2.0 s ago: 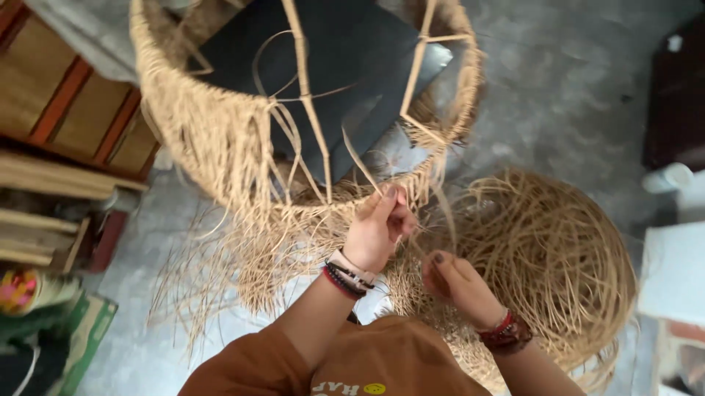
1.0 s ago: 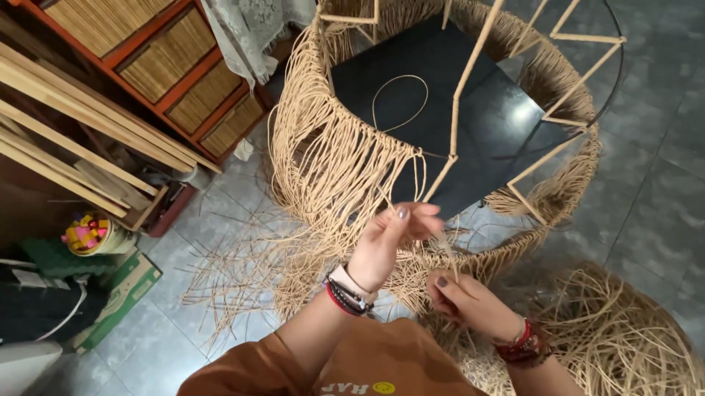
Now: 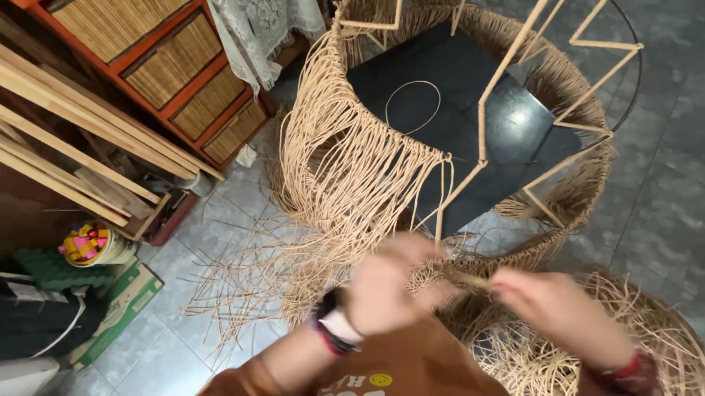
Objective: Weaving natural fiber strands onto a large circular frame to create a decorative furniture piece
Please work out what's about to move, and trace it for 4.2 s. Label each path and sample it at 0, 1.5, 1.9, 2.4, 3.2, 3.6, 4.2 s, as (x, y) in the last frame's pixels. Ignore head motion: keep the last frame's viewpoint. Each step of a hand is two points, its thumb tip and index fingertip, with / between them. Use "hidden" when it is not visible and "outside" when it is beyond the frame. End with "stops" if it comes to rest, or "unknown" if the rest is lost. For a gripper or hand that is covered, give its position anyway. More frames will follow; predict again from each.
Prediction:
long tan fiber strand: (463, 278) (413, 235) (416, 236) (442, 247) (456, 211) (455, 124) (457, 171)
left hand: (435, 274)/(426, 263) (318, 245)/(318, 226) (358, 243)/(373, 232) (426, 247)/(432, 231) (389, 227)/(392, 219) (486, 197)/(488, 183) (446, 193)/(448, 192)
right hand: (501, 291)/(498, 298) (508, 256)/(509, 259) (472, 253)/(475, 260) (465, 254)/(467, 262) (529, 205)/(523, 203) (495, 132)/(481, 121) (464, 178)/(469, 146)

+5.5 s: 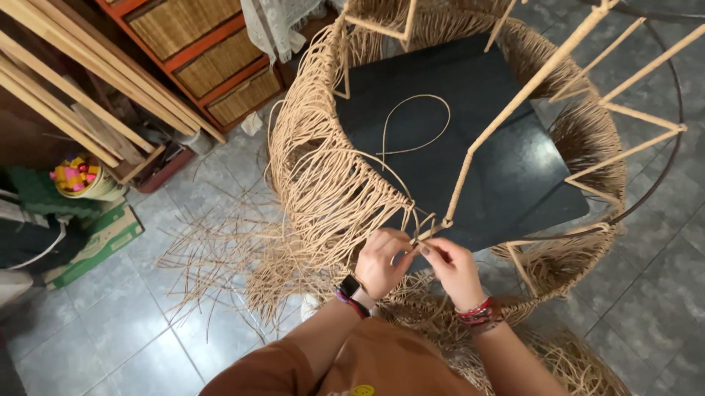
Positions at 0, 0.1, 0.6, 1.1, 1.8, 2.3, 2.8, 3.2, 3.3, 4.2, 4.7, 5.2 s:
long tan fiber strand: (416, 236) (414, 240) (412, 245) (408, 252) (406, 242) (400, 237) (393, 234) (405, 240) (401, 235) (397, 233) (396, 236) (400, 239)
left hand: (415, 252)/(410, 253) (413, 257)/(407, 262) (415, 265)/(419, 266) (412, 320)/(416, 324) (406, 276)/(405, 289) (411, 258)/(418, 263) (412, 252)/(417, 248) (410, 320)/(408, 330) (417, 281)/(418, 293) (387, 293)/(377, 301) (397, 292)/(394, 298) (399, 280)/(403, 264)
right hand: (424, 250)/(417, 247) (423, 250)/(417, 247) (421, 245)/(416, 241) (414, 239)/(408, 239) (414, 236)/(408, 235) (411, 236)/(406, 233) (411, 237)/(407, 232) (415, 236)/(412, 232) (412, 238)/(410, 234) (412, 239)/(407, 235) stops

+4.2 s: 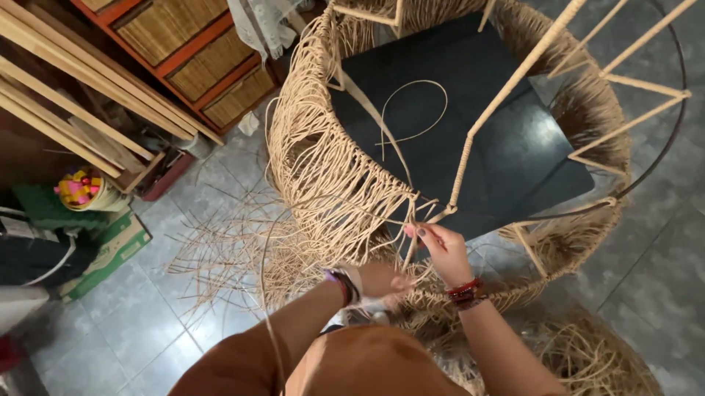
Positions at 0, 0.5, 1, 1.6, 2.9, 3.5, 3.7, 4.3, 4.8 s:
long tan fiber strand: (401, 225) (400, 229) (405, 232) (409, 235) (412, 225) (425, 233) (396, 219) (316, 232) hidden
left hand: (396, 286)/(386, 295) (406, 284)/(403, 291) (407, 272)/(409, 256) (392, 210)/(408, 228) (408, 231)/(416, 247) (429, 240)/(430, 240) (395, 245)/(404, 222) (290, 254)/(272, 241) (387, 275)/(398, 268)
right hand: (416, 231)/(410, 227) (416, 233)/(408, 232) (414, 236)/(409, 229) (420, 233)/(408, 238) (404, 269)/(401, 278) (422, 204)/(425, 199) (414, 203)/(415, 195) (389, 250)/(386, 219) (390, 308)/(395, 275)

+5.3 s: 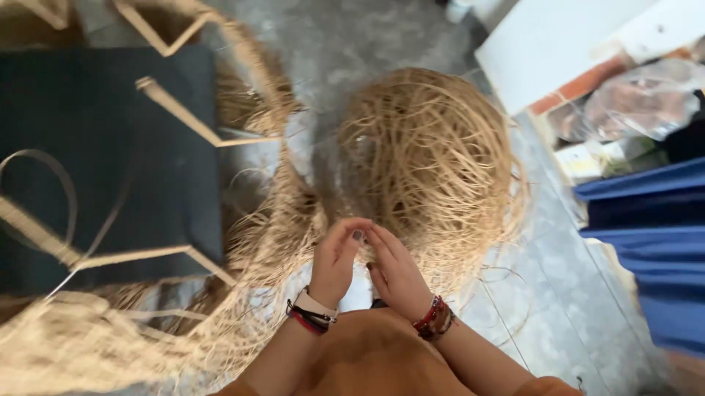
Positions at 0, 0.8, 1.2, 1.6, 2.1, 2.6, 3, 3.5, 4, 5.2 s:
long tan fiber strand: hidden (440, 192) (500, 247) (542, 254) (515, 266) (493, 234) (503, 236) (510, 226) (489, 174) (503, 181)
left hand: (358, 232)/(371, 222) (428, 208)/(434, 207) (492, 203)/(511, 223) (526, 269)/(530, 281) (506, 203)/(524, 209) (491, 213)/(503, 208) (492, 262)/(508, 267) (516, 240)/(519, 240) (473, 253)/(482, 252) (523, 187)/(528, 207)
right hand: (370, 262)/(365, 231) (441, 202)/(436, 192) (498, 264)/(490, 256) (556, 244)/(520, 248) (539, 295)/(525, 302) (514, 262)/(509, 271) (515, 202)/(496, 203) (513, 233)/(490, 231) (504, 177)/(500, 188) (515, 228)/(513, 204)

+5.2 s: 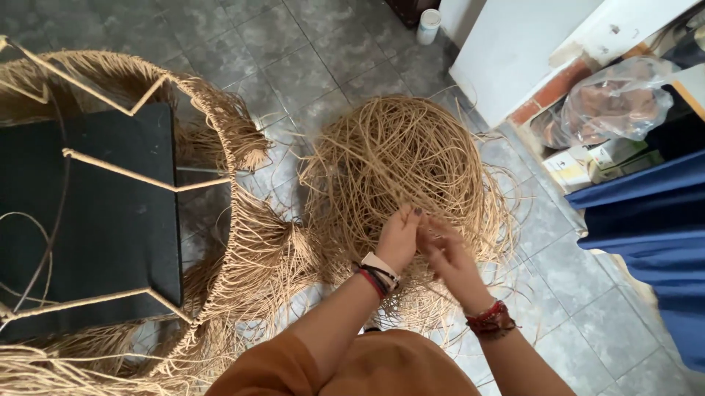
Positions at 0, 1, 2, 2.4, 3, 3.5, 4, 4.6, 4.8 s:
long tan fiber strand: (410, 207) (405, 254) (395, 242) (398, 253) (402, 244) (404, 267) (422, 253) (397, 255) (374, 261)
left hand: (425, 212)/(434, 232) (399, 278)/(395, 296) (378, 265)/(388, 279) (378, 269)/(384, 289) (373, 281)/(381, 276) (403, 260)/(413, 264) (406, 267)/(413, 269) (385, 269)/(388, 272) (363, 270)/(348, 272)
right hand: (428, 253)/(428, 229) (425, 202)/(417, 209) (446, 213)/(445, 199) (449, 208)/(443, 214) (456, 214)/(447, 214) (409, 232)/(402, 234) (416, 226)/(406, 227) (421, 224)/(413, 231) (394, 256)/(386, 259)

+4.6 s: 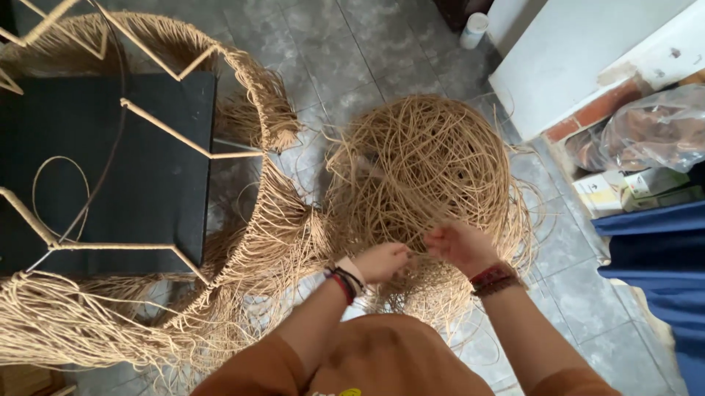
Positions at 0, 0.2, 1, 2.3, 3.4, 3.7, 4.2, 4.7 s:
long tan fiber strand: (419, 251) (394, 253) (254, 243) outside outside (117, 316) (104, 309) (91, 312)
left hand: (405, 262)/(406, 266) (383, 260)/(366, 261) (264, 290)/(252, 252) outside (107, 365)/(57, 346) (102, 372)/(110, 380) (88, 393)/outside (126, 325)/(123, 332)
right hand: (447, 224)/(438, 230) (416, 251)/(406, 254) (275, 256)/(275, 281) (154, 353)/(174, 347) (121, 338)/(124, 332) (175, 244)/(131, 231) (128, 243)/(134, 242) (93, 283)/(72, 282)

